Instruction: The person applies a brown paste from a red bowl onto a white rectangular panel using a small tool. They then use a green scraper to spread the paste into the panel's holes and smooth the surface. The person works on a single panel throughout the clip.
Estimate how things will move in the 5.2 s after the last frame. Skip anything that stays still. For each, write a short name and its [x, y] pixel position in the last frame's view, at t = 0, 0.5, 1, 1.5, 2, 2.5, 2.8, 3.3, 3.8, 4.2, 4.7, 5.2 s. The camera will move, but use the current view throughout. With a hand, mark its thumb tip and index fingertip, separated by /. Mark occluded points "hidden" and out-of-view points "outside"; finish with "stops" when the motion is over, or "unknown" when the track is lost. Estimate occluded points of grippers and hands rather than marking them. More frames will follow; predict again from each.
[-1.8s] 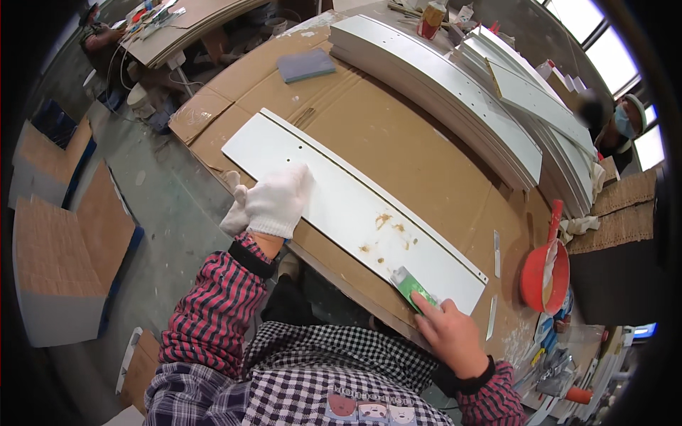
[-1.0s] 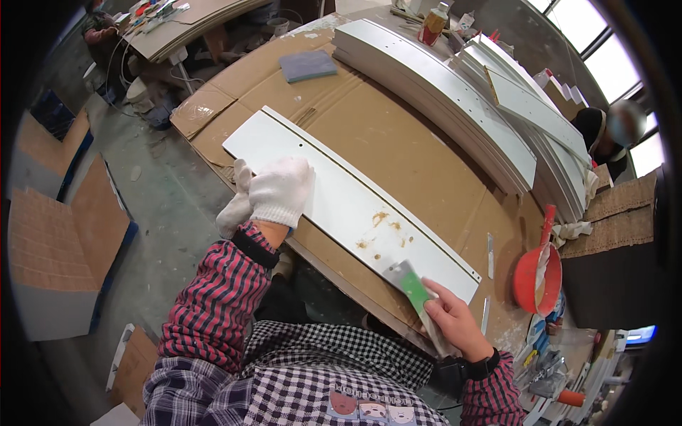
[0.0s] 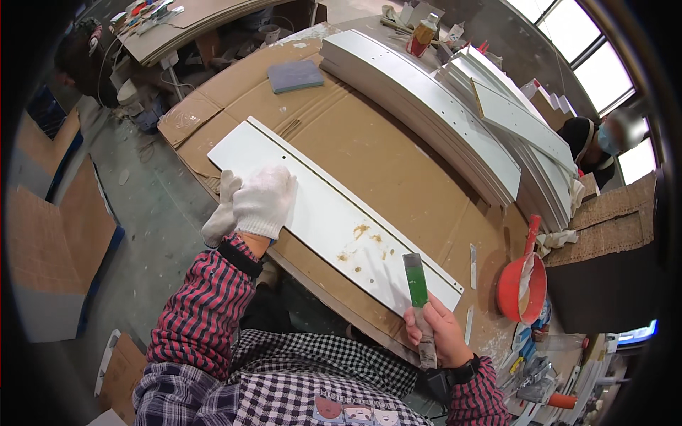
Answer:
white panel with drilled holes: [337, 225] [335, 224] [334, 221] [335, 224] [334, 222] [338, 223] [336, 221] [335, 221] [311, 201] [390, 268] [466, 333] [366, 206]
green scraper: [418, 290] [397, 300] [378, 286] [376, 291] [359, 270] [366, 274] [408, 283] [410, 277] hidden hidden hidden hidden
left hand: [290, 178]/[281, 181] [294, 176]/[287, 177] [293, 179]/[291, 172] [294, 181]/[291, 175] [295, 180]/[291, 176] [298, 180]/[295, 176] [294, 180]/[291, 172] [295, 180]/[295, 168] [311, 175]/[309, 167] [316, 165]/[313, 157] [454, 178]/[454, 169] [529, 224]/[534, 220]
right hand: [423, 306]/[411, 282] [402, 325]/[402, 297] [384, 312]/[380, 286] [381, 311]/[376, 285] [366, 299]/[363, 272] [366, 298]/[363, 271] [405, 308]/[408, 282] [409, 297]/[410, 272] [411, 279]/[417, 260] [448, 266]/[454, 247] [427, 286]/[429, 263] [419, 284]/[420, 260]

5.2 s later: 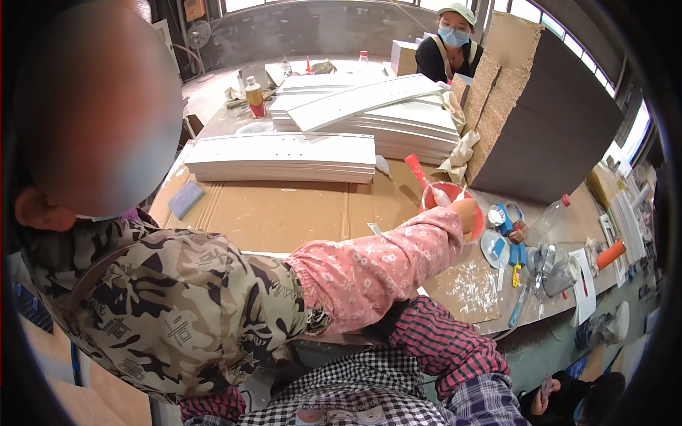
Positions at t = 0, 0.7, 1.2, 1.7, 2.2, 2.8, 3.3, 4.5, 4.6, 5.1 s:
white panel with drilled holes: [272, 256] [250, 275] [259, 285] [262, 281] [260, 275] [255, 281] [262, 303] [257, 301] stops
green scraper: hidden hidden [305, 280] [303, 275] [316, 278] [315, 261] [303, 298] [299, 289] [322, 303] [301, 290]
off-white rag: hidden hidden hidden [187, 307] [189, 306] [189, 293] [195, 317] stops
left hand: [410, 169]/[410, 162] [336, 120]/[336, 116] [151, 150]/[149, 152] [215, 270]/[211, 265] [217, 270]/[213, 264] [236, 265]/[228, 256] [239, 288]/[230, 279] stops
right hand: [321, 284]/[315, 267] [325, 288]/[322, 269] [319, 297]/[310, 273] [320, 291]/[309, 270] [329, 291]/[319, 266] [324, 276]/[321, 250] [316, 317]/[306, 294] [318, 311]/[305, 289] [329, 316]/[317, 295] [318, 309]/[304, 289]

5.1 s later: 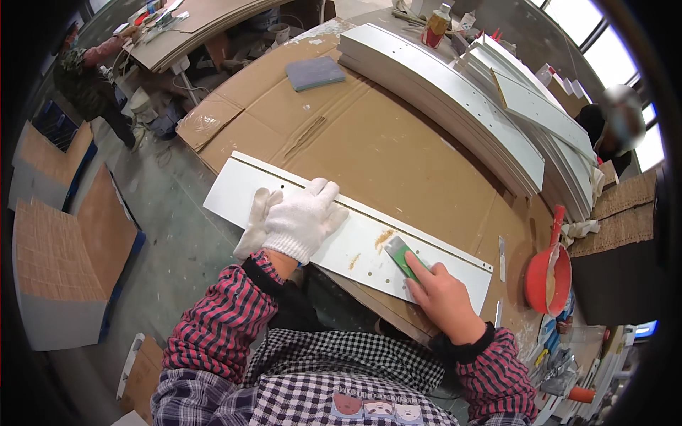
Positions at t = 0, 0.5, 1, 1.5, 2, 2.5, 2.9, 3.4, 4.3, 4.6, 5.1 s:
white panel with drilled holes: [352, 237] [349, 236] [348, 231] [346, 227] [342, 224] [341, 225] [340, 224] [341, 224] [341, 231] stops
green scraper: [405, 259] [400, 249] [411, 254] [404, 261] [396, 242] [389, 232] [377, 235] [438, 229] [417, 273] [362, 307] [415, 255]
left hand: [341, 213]/[330, 198] [339, 207]/[326, 193] [335, 208]/[321, 194] [334, 206]/[318, 192] [328, 196]/[322, 189] [325, 195]/[321, 190] [325, 194]/[321, 190] [324, 196]/[321, 188] stops
right hand: [411, 290]/[410, 260] [407, 277]/[406, 248] [417, 276]/[413, 248] [403, 279]/[400, 250] [400, 267]/[396, 236] [401, 257]/[397, 227] [392, 264]/[384, 234] [428, 258]/[441, 217] [415, 299]/[417, 263] [378, 323]/[373, 288] [421, 285]/[419, 253]

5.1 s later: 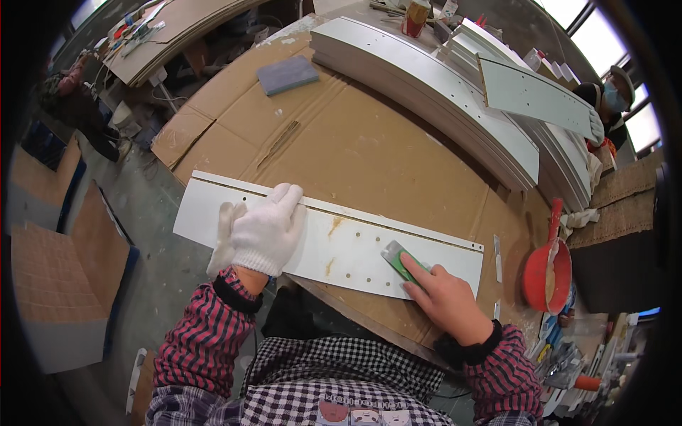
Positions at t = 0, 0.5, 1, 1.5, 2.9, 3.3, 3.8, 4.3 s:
white panel with drilled holes: [325, 242] [327, 242] [324, 244] [320, 243] [330, 247] [326, 243] [325, 235] [328, 227]
green scraper: [404, 263] [415, 271] [419, 286] [365, 285] [473, 281] [418, 270] [389, 249] [373, 236]
off-white rag: [224, 237] [228, 237] [224, 240] [226, 239] [263, 254] [193, 281] [202, 277] [204, 271]
left hand: [296, 207]/[296, 198] [299, 206]/[297, 198] [299, 205]/[296, 198] [300, 205]/[297, 198] [336, 255]/[337, 228] [188, 222]/[174, 212] [192, 216]/[186, 212] [197, 214]/[190, 210]
right hand: [411, 294]/[407, 261] [415, 293]/[412, 261] [426, 306]/[421, 273] [382, 313]/[372, 279] [462, 302]/[479, 269] [420, 292]/[417, 260] [398, 274]/[391, 243] [384, 261]/[377, 230]

